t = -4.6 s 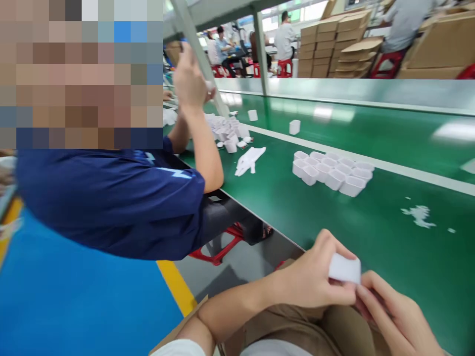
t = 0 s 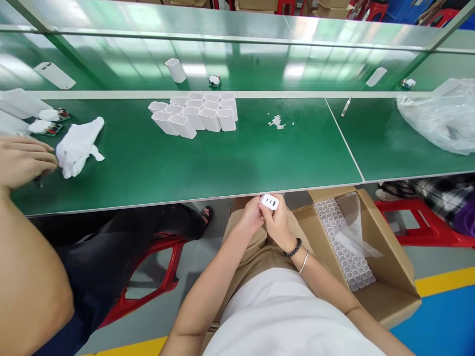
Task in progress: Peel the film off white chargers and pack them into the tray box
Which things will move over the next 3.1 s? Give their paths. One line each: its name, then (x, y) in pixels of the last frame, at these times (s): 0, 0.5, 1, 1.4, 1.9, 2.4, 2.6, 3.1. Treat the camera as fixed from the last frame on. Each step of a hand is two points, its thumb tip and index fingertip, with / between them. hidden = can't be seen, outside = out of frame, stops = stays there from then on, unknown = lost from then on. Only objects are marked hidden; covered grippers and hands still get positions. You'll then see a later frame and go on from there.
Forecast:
white charger shell: (269, 203) (270, 204) (271, 219) (261, 199) (258, 197) (253, 176) (248, 162) (215, 39)
left hand: (263, 189)/(267, 192) (266, 194)/(271, 197) (268, 195)/(269, 208) (241, 189)/(259, 190) (247, 191)/(260, 194) (251, 170)/(252, 164) (235, 163)/(233, 151) (205, 167)/(208, 167)
right hand: (262, 204)/(266, 198) (263, 205)/(268, 201) (262, 221)/(269, 196) (275, 213)/(275, 221) (261, 205)/(264, 223) (260, 190)/(249, 176) (253, 167)/(244, 155) (215, 54)/(211, 35)

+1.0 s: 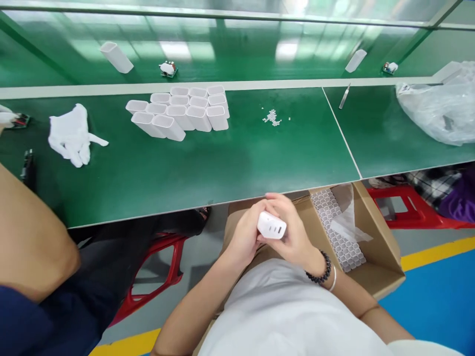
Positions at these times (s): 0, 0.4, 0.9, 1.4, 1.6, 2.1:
white charger shell: (272, 226) (263, 221) (259, 211) (251, 182) (245, 167) (198, 20)
left hand: (267, 200)/(269, 213) (241, 217)/(260, 212) (247, 206)/(260, 209) (248, 177)/(249, 169) (232, 170)/(228, 155) (199, 175)/(203, 172)
right hand: (262, 228)/(268, 204) (278, 232)/(278, 239) (262, 220)/(265, 234) (259, 196)/(247, 182) (250, 172)/(241, 160) (199, 39)/(193, 15)

